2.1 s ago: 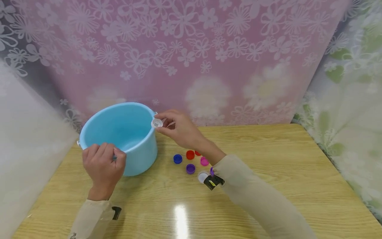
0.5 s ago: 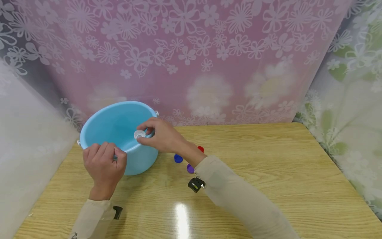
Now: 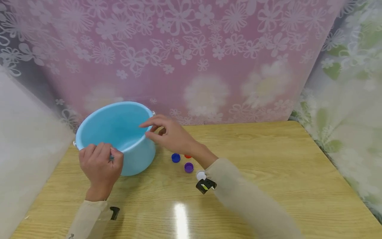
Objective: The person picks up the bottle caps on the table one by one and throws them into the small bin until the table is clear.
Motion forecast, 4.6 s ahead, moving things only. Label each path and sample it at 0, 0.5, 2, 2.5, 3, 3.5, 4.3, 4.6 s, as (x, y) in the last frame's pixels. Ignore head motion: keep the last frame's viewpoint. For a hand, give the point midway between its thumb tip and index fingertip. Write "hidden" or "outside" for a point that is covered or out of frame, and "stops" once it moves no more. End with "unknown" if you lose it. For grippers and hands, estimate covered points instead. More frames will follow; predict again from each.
purple bottle cap: (212, 170) (212, 170) (213, 169) (213, 170) (214, 169) (205, 154) (156, 121) (142, 125)
left hand: (115, 154) (114, 155) (113, 147) (132, 148) (126, 149) stops
right hand: (149, 131) (201, 135) (215, 170) (215, 172) (216, 171) (209, 154) (159, 123) (146, 127)

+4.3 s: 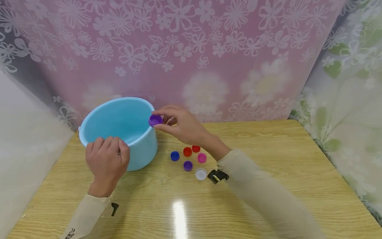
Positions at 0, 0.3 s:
purple bottle cap: (155, 120) (141, 124)
right hand: (158, 121) (144, 126)

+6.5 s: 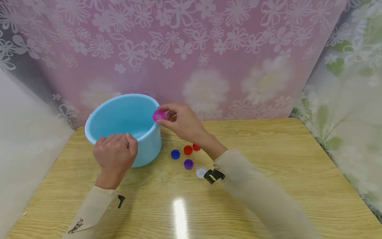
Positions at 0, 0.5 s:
pink bottle cap: (159, 116) (147, 123)
right hand: (162, 116) (150, 124)

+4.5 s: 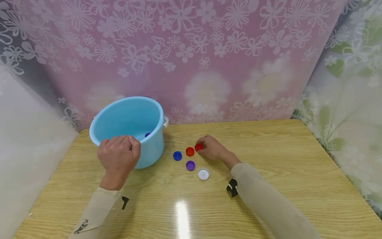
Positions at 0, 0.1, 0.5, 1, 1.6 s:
red bottle cap: (199, 147) (199, 147) (201, 145) (191, 119) (154, 115)
left hand: (131, 147) (131, 146) (136, 136) (133, 143) (134, 144)
right hand: (201, 148) (201, 148) (203, 144) (193, 119) (158, 117)

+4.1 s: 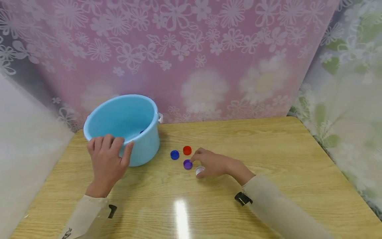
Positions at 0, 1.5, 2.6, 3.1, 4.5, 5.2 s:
white bottle cap: (200, 172) (202, 172) (190, 143) (174, 119) (146, 109) (146, 111)
left hand: (132, 145) (125, 144) stops
right hand: (197, 169) (203, 174) (191, 144) (178, 118) (149, 109) (150, 110)

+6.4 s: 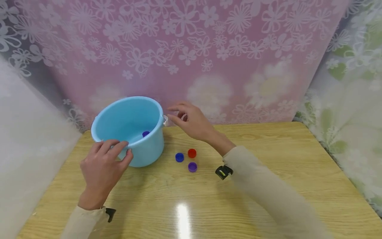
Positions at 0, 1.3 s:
right hand: (172, 115) (196, 167)

